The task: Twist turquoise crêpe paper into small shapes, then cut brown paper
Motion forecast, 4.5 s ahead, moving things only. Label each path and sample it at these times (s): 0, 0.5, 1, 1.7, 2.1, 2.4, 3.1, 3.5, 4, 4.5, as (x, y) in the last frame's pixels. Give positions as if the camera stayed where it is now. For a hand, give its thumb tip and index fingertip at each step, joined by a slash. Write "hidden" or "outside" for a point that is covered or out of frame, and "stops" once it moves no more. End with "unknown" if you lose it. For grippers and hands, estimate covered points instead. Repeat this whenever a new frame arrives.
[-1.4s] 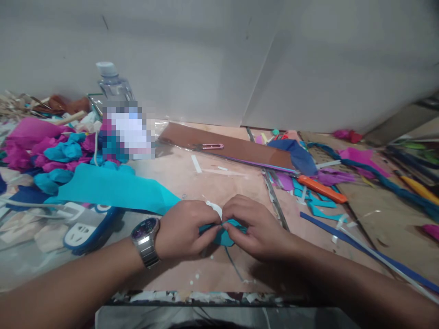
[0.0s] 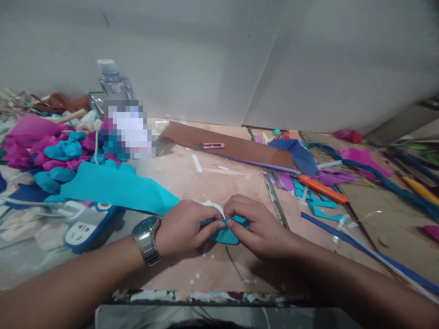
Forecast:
left hand: (225, 224)/(216, 230) (222, 218)/(218, 224) (222, 215)/(217, 227) (219, 209)/(204, 225) (220, 218)/(211, 228) (213, 217)/(220, 222) (221, 217)/(212, 226) (224, 219)/(217, 226) (225, 219)/(220, 225) (223, 218)/(223, 221)
right hand: (229, 222)/(227, 225) (231, 214)/(233, 217) (228, 215)/(228, 218) (227, 213)/(225, 214) (226, 217)/(222, 215) (229, 216)/(223, 216) (229, 220)/(222, 218) (228, 222)/(222, 220) (229, 218)/(223, 216) (229, 217)/(223, 215)

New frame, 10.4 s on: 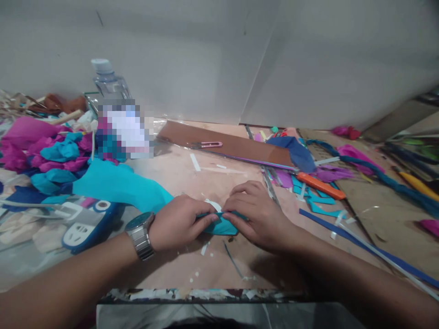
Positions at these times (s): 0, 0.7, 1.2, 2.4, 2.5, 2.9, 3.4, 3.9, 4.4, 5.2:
turquoise crêpe paper strip: (158, 197) (174, 189) (218, 214) (222, 232) (224, 231) (227, 230) (225, 230) (223, 219) (213, 216) (211, 225)
left hand: (219, 217)/(209, 227) (207, 199)/(218, 191) (223, 238)/(241, 234) (227, 287)/(242, 291) (227, 284)/(240, 288) (229, 285)/(241, 286) (227, 287)/(239, 290) (227, 286)/(237, 291) (220, 262)/(227, 262) (213, 225)/(197, 231)
right hand: (227, 214)/(224, 214) (233, 201)/(250, 165) (224, 216)/(215, 196) (263, 170)/(254, 174) (252, 169)/(248, 171) (237, 185)/(241, 178) (232, 195)/(227, 192) (240, 181)/(233, 178) (229, 195)/(221, 186) (225, 216)/(222, 215)

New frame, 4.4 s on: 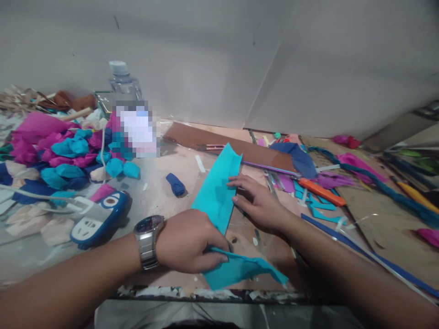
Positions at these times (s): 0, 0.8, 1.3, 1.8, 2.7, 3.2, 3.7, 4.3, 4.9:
turquoise crêpe paper strip: (218, 217) (216, 226) (215, 232) (214, 235) (214, 233) (215, 230) (215, 232) (213, 234) (213, 236)
left hand: (225, 262)/(232, 262) (218, 225)/(202, 230) (222, 226)/(208, 233) (222, 231)/(212, 236) (226, 237)/(209, 237) (230, 233)/(210, 230) (231, 246)/(208, 237) (233, 231)/(223, 232) (233, 227)/(224, 234)
right hand: (234, 197)/(226, 187) (230, 216)/(226, 217) (230, 220)/(226, 215) (227, 223)/(224, 224) (229, 231)/(226, 229) (239, 234)/(245, 239) (251, 227)/(252, 246) (233, 231)/(226, 217) (236, 232)/(229, 221)

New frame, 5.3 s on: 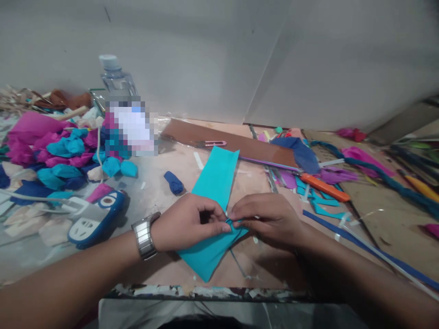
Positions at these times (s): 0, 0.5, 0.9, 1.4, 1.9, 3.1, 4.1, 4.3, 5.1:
left hand: (234, 229)/(225, 229) (230, 225)/(224, 229) (229, 225)/(224, 228) (229, 228)/(224, 229) (230, 228)/(225, 230) (233, 216)/(224, 218) (228, 215)/(218, 225) (228, 216)/(219, 225) (229, 221)/(221, 228)
right hand: (236, 227)/(230, 223) (235, 221)/(229, 218) (230, 216)/(229, 216) (230, 217)/(233, 222) (228, 218)/(233, 227) (239, 223)/(246, 229) (248, 222)/(247, 221) (250, 212)/(243, 216) (242, 200)/(237, 190)

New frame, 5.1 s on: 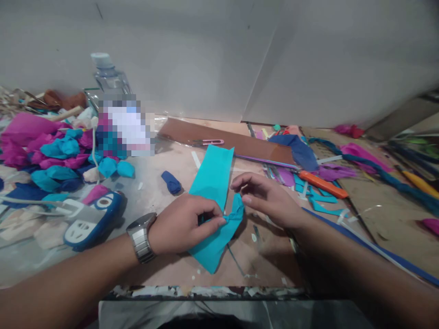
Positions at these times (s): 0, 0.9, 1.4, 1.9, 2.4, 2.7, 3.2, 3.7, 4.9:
left hand: (227, 220)/(219, 228) (224, 232)/(218, 237) (222, 231)/(207, 238) (225, 229)/(205, 237) (204, 231)/(208, 239) (219, 229)/(213, 237) (221, 235)/(212, 238) (225, 227)/(214, 235) (213, 222)/(208, 231)
right hand: (239, 198)/(234, 189) (228, 227)/(228, 226) (227, 228)/(227, 228) (227, 224)/(225, 223) (229, 222)/(224, 223) (230, 223)/(225, 224) (230, 224)/(225, 225) (229, 223)/(225, 220) (231, 219)/(229, 222)

